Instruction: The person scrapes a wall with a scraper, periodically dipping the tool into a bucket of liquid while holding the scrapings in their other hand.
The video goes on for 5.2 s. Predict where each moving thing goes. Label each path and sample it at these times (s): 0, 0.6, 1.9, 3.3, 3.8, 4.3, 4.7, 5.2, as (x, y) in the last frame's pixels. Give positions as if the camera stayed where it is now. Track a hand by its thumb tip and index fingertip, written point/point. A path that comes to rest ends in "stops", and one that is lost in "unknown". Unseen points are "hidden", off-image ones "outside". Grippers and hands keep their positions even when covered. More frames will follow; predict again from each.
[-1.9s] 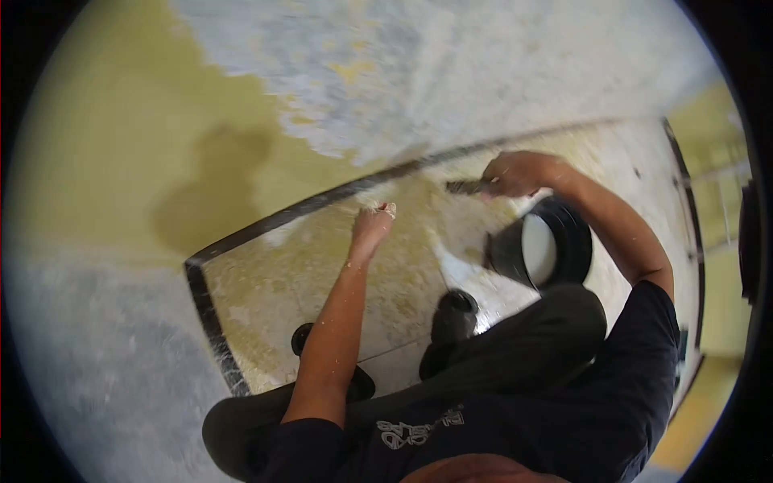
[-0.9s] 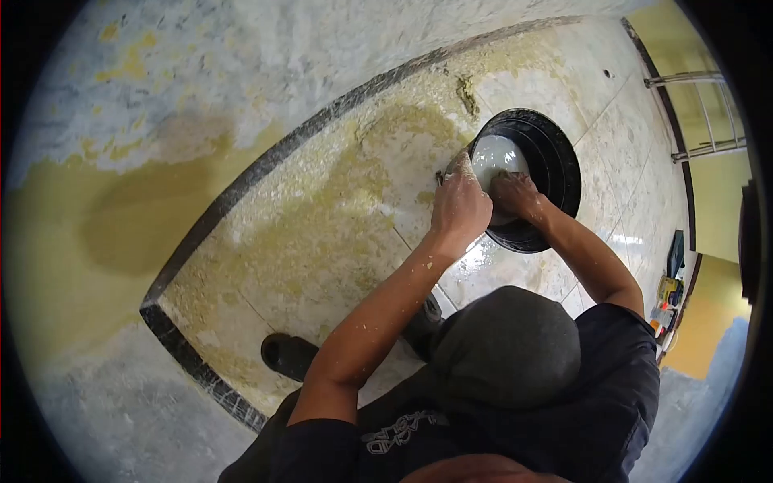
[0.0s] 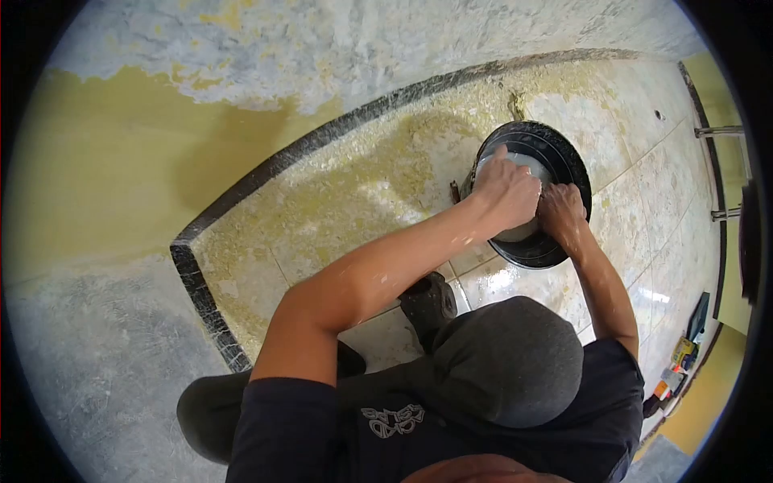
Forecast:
metal scraper with wooden handle: hidden hidden (242, 76) (241, 99) (250, 90) (255, 98) (256, 96) (262, 85)
left hand: (523, 196)/(520, 185) (501, 198)/(496, 195) (223, 95)/(256, 81) (214, 100)/(239, 113) (222, 95)/(246, 112) (225, 102)/(248, 126) (231, 95)/(251, 117) (233, 89)/(259, 98)
right hand: (540, 210)/(541, 208) (532, 220)/(533, 220) (226, 92)/(258, 107) (229, 87)/(233, 106) (235, 84)/(251, 102) (246, 92)/(257, 113) (247, 86)/(250, 105) (251, 78)/(264, 96)

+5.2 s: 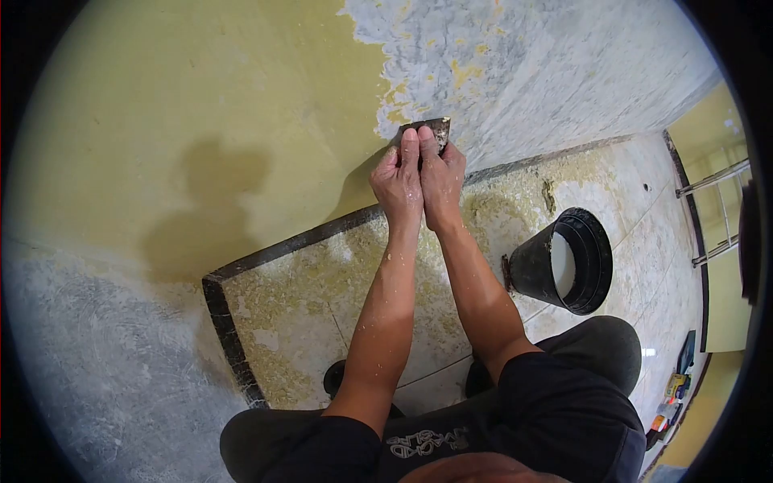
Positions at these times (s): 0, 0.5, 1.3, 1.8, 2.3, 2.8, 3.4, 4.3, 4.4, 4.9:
metal scraper with wooden handle: (430, 141) (430, 129) (424, 142) (423, 135) (418, 124) (422, 125) (424, 129) (427, 126) (428, 134) (431, 127)
left hand: (409, 134)/(420, 152) (408, 121)/(421, 138) (404, 136)/(412, 150) (398, 125)/(407, 139) (391, 120)/(401, 141) (398, 109)/(404, 130) (402, 114)/(411, 136) (408, 108)/(409, 137) (411, 112)/(416, 140) (413, 110)/(417, 142)
right hand: (423, 130)/(417, 151) (423, 120)/(417, 142) (418, 134)/(410, 151) (415, 122)/(407, 142) (411, 113)/(403, 135) (418, 111)/(406, 129) (419, 134)/(411, 132) (420, 128)/(410, 124) (423, 135)/(412, 130) (424, 134)/(414, 128)

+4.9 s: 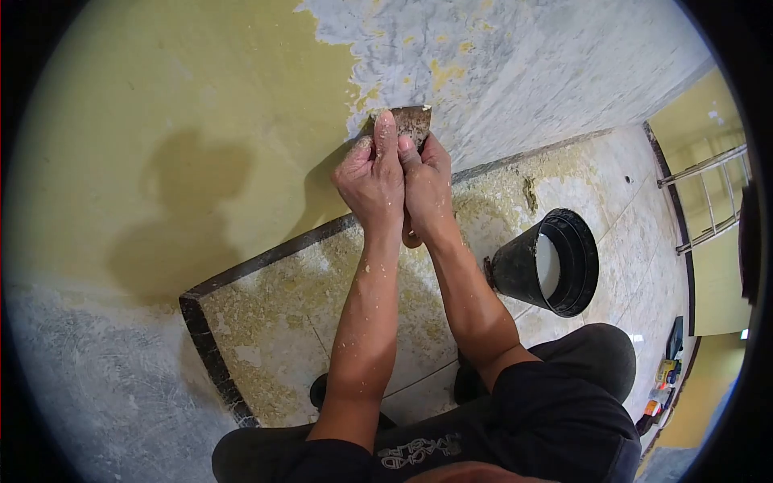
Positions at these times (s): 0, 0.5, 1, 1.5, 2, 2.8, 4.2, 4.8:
left hand: (387, 117)/(393, 151) (387, 105)/(383, 140) (383, 114)/(387, 155) (379, 111)/(389, 138) (379, 105)/(388, 132) (382, 97)/(382, 137) (382, 104)/(376, 145) (375, 109)/(377, 149)
right hand: (400, 142)/(389, 135) (401, 127)/(389, 124) (401, 138)/(390, 133) (400, 134)/(393, 130) (400, 129)/(390, 122) (399, 120)/(390, 121) (398, 129)/(387, 129) (395, 138)/(387, 133)

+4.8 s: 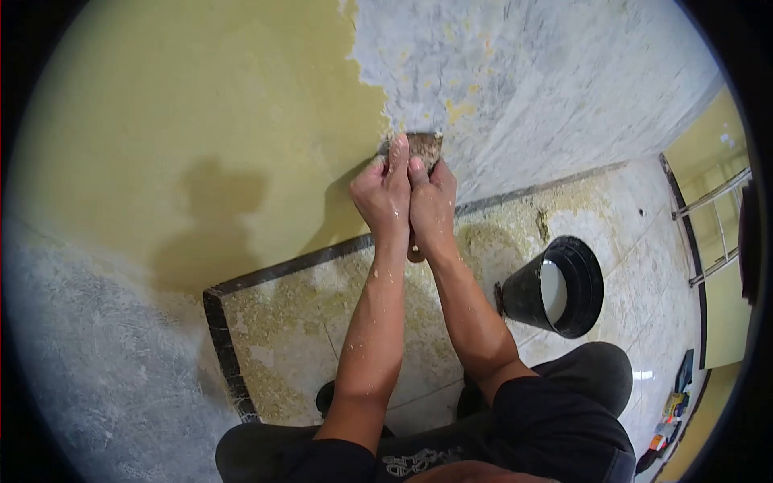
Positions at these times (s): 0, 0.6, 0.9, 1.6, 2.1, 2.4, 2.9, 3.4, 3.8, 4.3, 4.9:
left hand: (400, 137)/(401, 171) (397, 141)/(392, 175) (395, 136)/(392, 168) (398, 146)/(392, 184) (401, 156)/(394, 189) (403, 157)/(395, 189) (401, 153)/(392, 188) (404, 158)/(397, 190) (407, 152)/(400, 183) (405, 139)/(399, 172) (400, 133)/(397, 167)
right hand: (416, 162)/(409, 158) (411, 164)/(405, 161) (410, 161)/(403, 155) (410, 169)/(403, 167) (411, 175)/(405, 174) (413, 176)/(406, 174) (412, 174)/(405, 170) (413, 175)/(404, 173) (414, 172)/(404, 168) (414, 157)/(407, 154) (415, 161)/(410, 155)

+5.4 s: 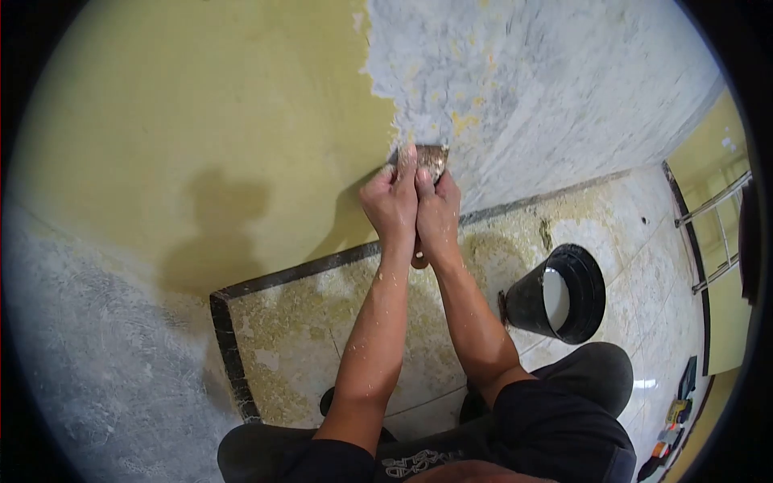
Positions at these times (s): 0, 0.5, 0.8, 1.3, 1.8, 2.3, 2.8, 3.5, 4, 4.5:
metal scraper with wooden handle: (425, 169) (426, 165) (425, 151) (424, 163) (418, 171) (419, 155) (419, 127) (417, 164) (408, 178) (405, 183)
left hand: (410, 147)/(409, 174) (414, 148)/(405, 179) (408, 134)/(409, 165) (410, 144)/(403, 172) (402, 144)/(396, 179) (403, 131)/(393, 165) (403, 116)/(393, 156) (405, 141)/(394, 176) (389, 169)/(399, 188) (393, 186)/(403, 204)
right hand: (422, 169)/(415, 166) (424, 169)/(415, 165) (422, 159)/(415, 155) (420, 168)/(412, 164) (417, 166)/(410, 161) (416, 152)/(407, 150) (414, 140)/(402, 140) (414, 163)/(405, 160) (403, 179)/(394, 177) (404, 185)/(396, 184)

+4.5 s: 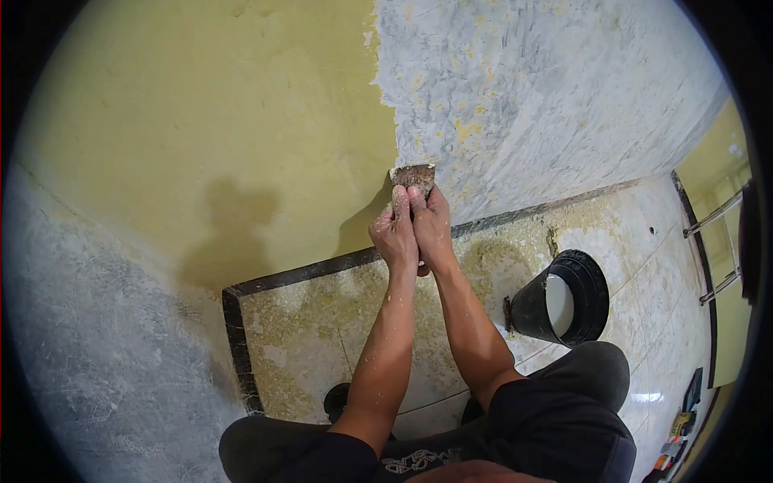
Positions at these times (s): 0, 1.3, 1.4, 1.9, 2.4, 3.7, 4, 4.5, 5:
metal scraper with wooden handle: (413, 187) (411, 135) (413, 143) (414, 181) (418, 175) (419, 172) (418, 157) (417, 159) (421, 149)
left hand: (401, 190)/(411, 207) (397, 152)/(403, 166) (399, 156)/(403, 170) (398, 172)/(397, 199) (400, 165)/(403, 191) (400, 157)/(394, 184) (400, 143)/(397, 171) (399, 140)/(396, 164) (403, 133)/(392, 159)
right hand: (412, 189)/(405, 187) (410, 147)/(405, 146) (409, 150)/(404, 152) (412, 176)/(402, 187) (416, 170)/(411, 183) (415, 158)/(410, 169) (416, 150)/(411, 161) (415, 152)/(408, 161) (419, 141)/(410, 155)

